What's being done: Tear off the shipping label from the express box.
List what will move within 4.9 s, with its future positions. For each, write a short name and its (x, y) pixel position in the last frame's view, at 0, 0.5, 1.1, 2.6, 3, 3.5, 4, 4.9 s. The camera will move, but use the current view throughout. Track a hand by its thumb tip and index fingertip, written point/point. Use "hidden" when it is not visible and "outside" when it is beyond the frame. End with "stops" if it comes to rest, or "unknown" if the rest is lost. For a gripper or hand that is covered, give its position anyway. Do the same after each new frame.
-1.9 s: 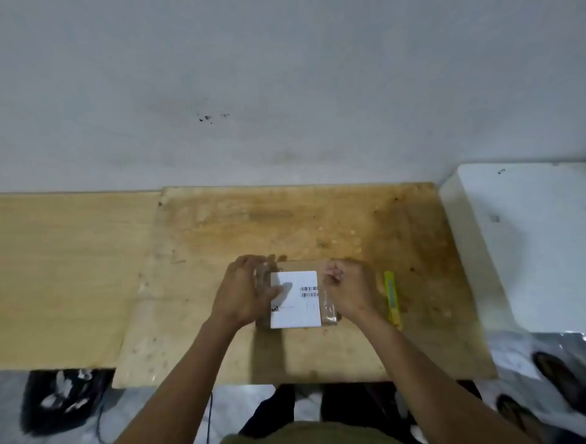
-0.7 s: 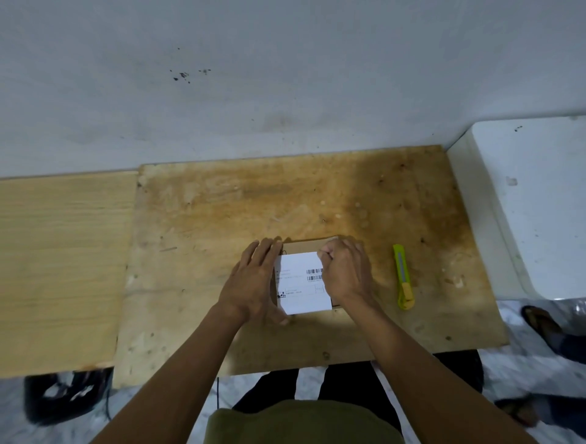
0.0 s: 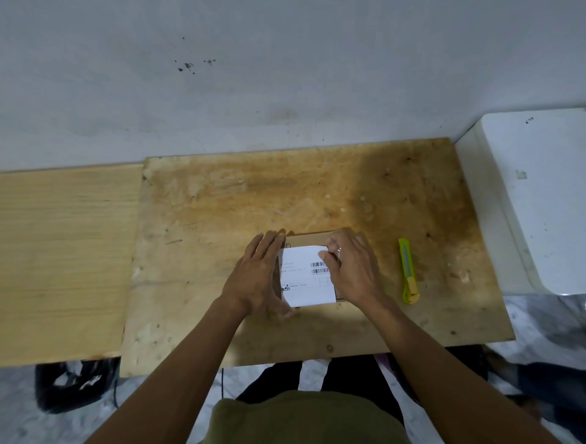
white shipping label: (307, 276) (306, 277) (305, 279) (301, 281) (301, 283) (311, 289) (310, 284) (308, 301)
left hand: (294, 313)/(278, 230) (294, 313)/(276, 230) (293, 315)/(277, 232) (290, 313)/(278, 231) (291, 314)/(278, 232) (294, 319)/(280, 234) (281, 318)/(280, 235) (275, 309)/(281, 235)
right hand: (325, 252)/(330, 247) (326, 256)/(325, 258) (323, 261)/(322, 265) (322, 258)/(317, 259) (316, 266)/(314, 270) (328, 277)/(331, 284) (328, 266)/(325, 257) (328, 299)/(330, 303)

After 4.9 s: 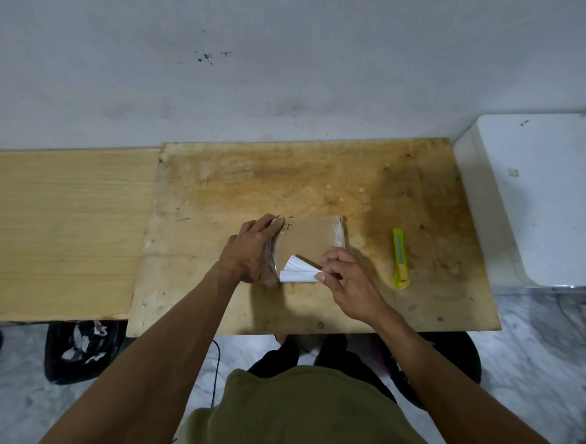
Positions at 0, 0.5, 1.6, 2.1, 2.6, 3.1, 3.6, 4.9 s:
white shipping label: (300, 271) (303, 278) (303, 269) (297, 279) (323, 280) (341, 285) (355, 264) (335, 274)
right hand: (320, 274)/(322, 280) (321, 287)/(323, 294) (322, 267)/(321, 260) (307, 276)/(309, 280) (336, 286)/(337, 287) (356, 291)/(356, 289) (371, 267)/(371, 269) (344, 276)/(351, 288)

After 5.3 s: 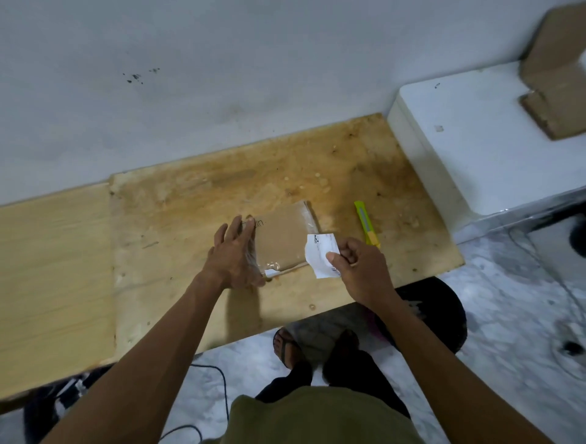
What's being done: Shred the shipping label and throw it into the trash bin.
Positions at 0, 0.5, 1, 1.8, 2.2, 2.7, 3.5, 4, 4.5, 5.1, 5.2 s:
white shipping label: (322, 255) (331, 260) (332, 246) (452, 283) (513, 294) (576, 312) (575, 297) (579, 312) outside outside outside
left hand: (265, 285)/(249, 217) (287, 265)/(273, 217) (326, 237)/(329, 238) (452, 261)/(441, 275) (474, 257)/(474, 267) outside/(580, 304) outside outside outside outside outside
right hand: (331, 256)/(335, 256) (343, 255)/(345, 251) (344, 238)/(342, 240) (489, 271)/(485, 287) outside/(585, 307) outside outside outside outside outside outside

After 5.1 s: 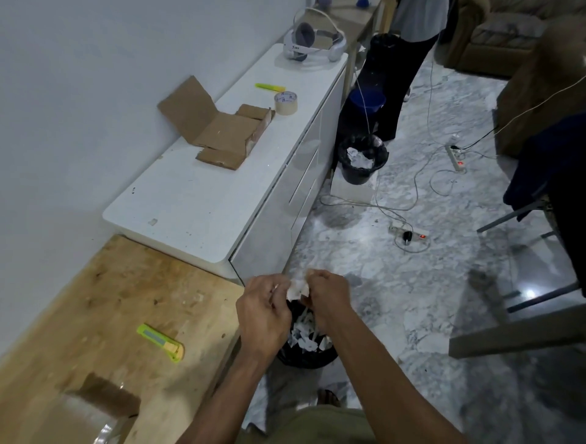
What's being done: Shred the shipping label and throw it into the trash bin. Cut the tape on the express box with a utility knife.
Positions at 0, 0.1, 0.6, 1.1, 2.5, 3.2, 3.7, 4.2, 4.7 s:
small taped cardboard box: (81, 421) (81, 421) (81, 421) (81, 421) (81, 421) outside outside (88, 441) (89, 440)
white shipping label: (297, 289) (278, 276) (299, 298) (315, 297) hidden hidden hidden hidden hidden
yellow-green utility knife: (161, 341) (161, 341) (161, 341) (161, 341) (161, 341) (153, 334) (150, 344) (106, 359) (84, 384)
left hand: (280, 280)/(287, 282) (262, 271)/(267, 271) (293, 293)/(294, 300) (300, 285)/(292, 282) outside outside/(26, 431) outside/(24, 436) outside/(22, 437) outside/(20, 441)
right hand: (311, 277)/(305, 276) (349, 267)/(345, 270) (336, 289)/(340, 299) (330, 274)/(334, 278) (109, 388)/(105, 395) (146, 345)/(150, 331) (146, 352)/(148, 343) (91, 382)/(87, 367) (78, 397)/(81, 414)

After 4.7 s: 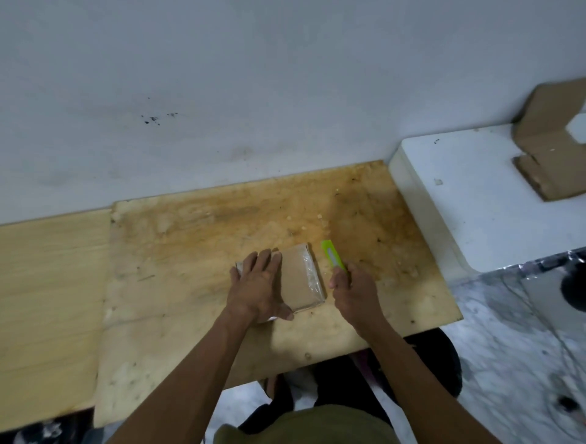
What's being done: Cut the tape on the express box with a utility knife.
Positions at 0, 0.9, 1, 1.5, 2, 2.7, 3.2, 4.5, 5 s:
yellow-green utility knife: (333, 258) (324, 260) (322, 260) (315, 257) (314, 256) (316, 271) (320, 284) (321, 298) (319, 286)
right hand: (338, 268)/(333, 281) (331, 263)/(326, 244) (328, 262)/(324, 240) (320, 263)/(316, 240) (319, 264)/(315, 242) (325, 285)/(319, 255) (330, 299)/(325, 267) (330, 324)/(330, 286) (329, 314)/(329, 275)

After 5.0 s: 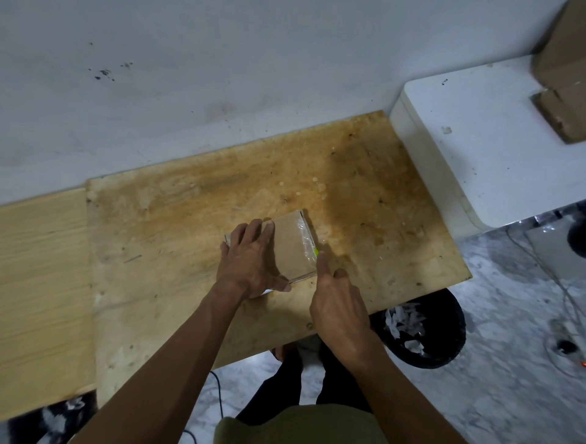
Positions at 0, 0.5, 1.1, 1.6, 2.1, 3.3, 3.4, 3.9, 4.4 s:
yellow-green utility knife: (317, 255) (322, 269) (342, 255) (329, 240) (318, 224) (299, 218) (298, 217) (296, 218) (306, 249)
left hand: (291, 289)/(269, 221) (291, 290)/(269, 221) (297, 279)/(260, 221) (274, 259)/(245, 241) (274, 264)/(229, 206) (272, 267)/(245, 213) stops
right hand: (329, 284)/(327, 242) (333, 301)/(332, 259) (329, 265)/(333, 265) (306, 255)/(312, 249) (302, 248)/(308, 236) (306, 234)/(307, 209) (307, 235)/(306, 210) (306, 235)/(306, 221) (321, 267)/(319, 237)

